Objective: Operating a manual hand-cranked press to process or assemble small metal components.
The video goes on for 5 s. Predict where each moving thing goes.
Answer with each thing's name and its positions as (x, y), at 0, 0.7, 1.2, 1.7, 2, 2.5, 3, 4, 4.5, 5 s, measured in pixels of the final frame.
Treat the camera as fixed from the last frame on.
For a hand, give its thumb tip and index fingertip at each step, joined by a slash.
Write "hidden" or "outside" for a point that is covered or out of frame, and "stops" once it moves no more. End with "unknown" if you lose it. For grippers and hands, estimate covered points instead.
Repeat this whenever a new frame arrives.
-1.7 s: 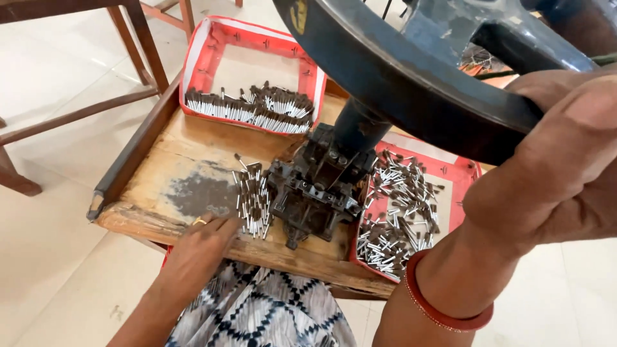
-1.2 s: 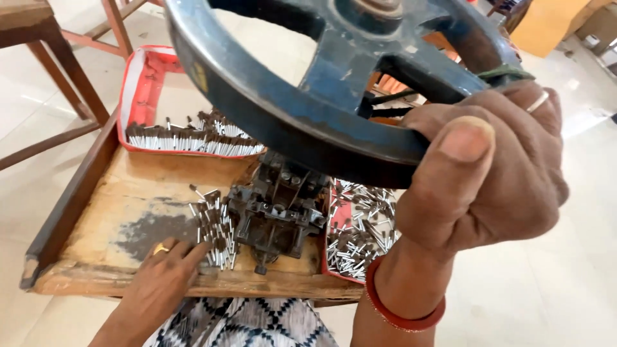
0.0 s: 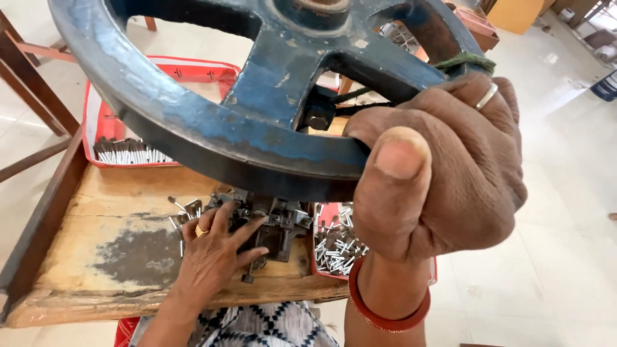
blue metal press handwheel: (304, 29) (253, 18) (280, 16) (261, 4) outside (288, 6) (290, 15) (276, 16) outside (254, 6)
left hand: (265, 252)/(259, 216) (259, 239)/(257, 219) (257, 259)/(248, 257) (149, 275)/(136, 270) (128, 268)/(123, 260) (254, 230)/(251, 222) (261, 263)/(252, 223) (251, 255)/(253, 229) (280, 255)/(287, 234) (125, 248)/(125, 247)
right hand: (400, 131)/(360, 127) (192, 124)/(247, 141) (418, 126)/(367, 133) (325, 132)/(303, 132) (327, 129)/(300, 129) (405, 124)/(358, 124) (404, 128)/(355, 122) (104, 67)/(199, 163) (404, 155)/(354, 144) (392, 156)/(343, 144)

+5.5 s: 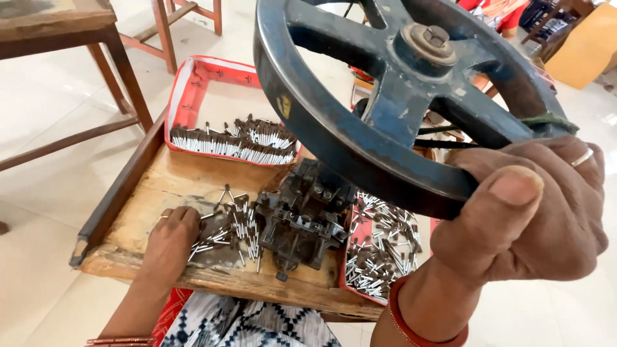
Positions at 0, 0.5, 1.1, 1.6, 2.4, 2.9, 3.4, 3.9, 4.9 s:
blue metal press handwheel: (424, 53) (450, 57) (465, 61) (464, 63) (426, 64) (420, 57) (430, 65) (443, 63) (416, 58)
left hand: (193, 226)/(192, 223) (203, 219)/(201, 215) (303, 231)/(302, 222) (314, 254)/(311, 219) (304, 240)/(313, 225) (207, 233)/(205, 232) (282, 235)/(281, 226) (313, 237)/(302, 218) (303, 242)/(308, 217)
right hand: (512, 170)/(445, 161) (525, 164)/(465, 168) (526, 168)/(463, 177) (532, 171)/(463, 175) (478, 171)/(443, 180) (502, 180)/(449, 170) (496, 172)/(449, 167) (503, 169)/(449, 171) (284, 95)/(322, 155)

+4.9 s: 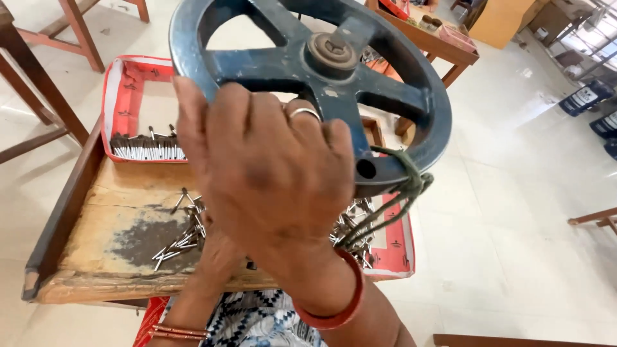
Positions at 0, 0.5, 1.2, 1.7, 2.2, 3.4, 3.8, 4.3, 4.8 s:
blue metal press handwheel: (330, 58) (327, 54) (337, 56) (362, 53) (349, 54) (331, 51) (332, 53) (355, 53) (352, 53)
left hand: (263, 230)/(264, 206) (306, 261)/(303, 247) (219, 231)/(214, 225) (276, 229)/(262, 205) (270, 238)/(264, 210) (149, 260)/(138, 260) (243, 225)/(237, 222) (272, 234)/(260, 207) (269, 235)/(265, 210)
right hand: (211, 102)/(260, 154) (416, 158)/(376, 158) (409, 159)/(375, 152) (418, 149)/(378, 151) (411, 149)/(376, 152) (413, 153)/(378, 149) (408, 146)/(374, 148) (416, 148)/(379, 148) (422, 149)/(381, 150)

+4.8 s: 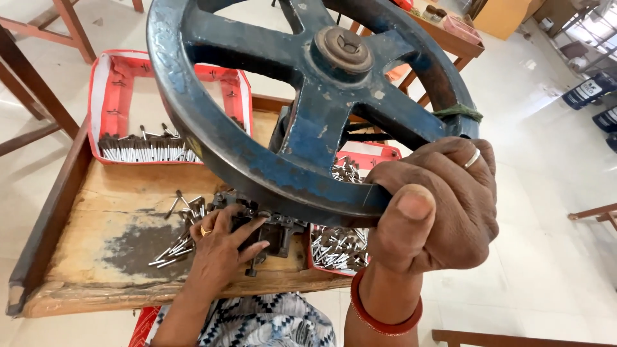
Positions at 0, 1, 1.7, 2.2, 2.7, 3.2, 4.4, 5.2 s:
blue metal press handwheel: (339, 60) (304, 56) (319, 54) (337, 56) (326, 56) (311, 53) (341, 48) (337, 53)
left hand: (265, 246)/(261, 219) (294, 263)/(291, 255) (242, 230)/(237, 223) (270, 249)/(258, 216) (277, 250)/(270, 210) (290, 253)/(287, 246) (266, 220)/(262, 210) (264, 250)/(259, 219)
right hand: (427, 185)/(379, 171) (410, 187)/(371, 167) (415, 181)/(373, 178) (421, 182)/(377, 172) (178, 120)/(242, 155) (423, 175)/(386, 170) (424, 168)/(380, 165) (397, 170)/(368, 182)

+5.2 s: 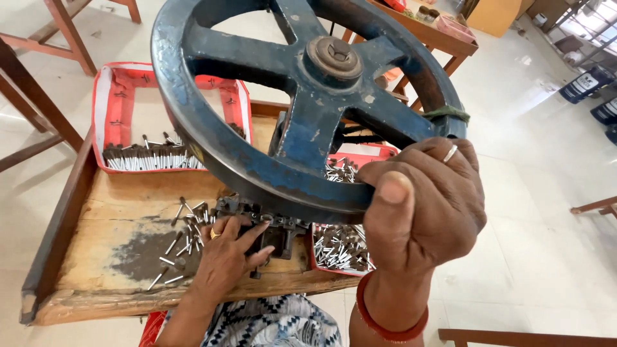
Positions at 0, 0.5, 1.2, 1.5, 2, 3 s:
blue metal press handwheel: (331, 66) (316, 66) (322, 68) (326, 65) (333, 68) (332, 76)
left hand: (269, 254)/(264, 224) (269, 236)/(273, 221) (228, 230)/(226, 224) (225, 238)/(226, 220) (262, 231)/(259, 217) (259, 253)/(263, 234)
right hand: (387, 173)/(365, 185) (388, 166)/(361, 173) (405, 175)/(373, 178) (405, 179)/(372, 176) (450, 171)/(395, 175) (265, 141)/(300, 183)

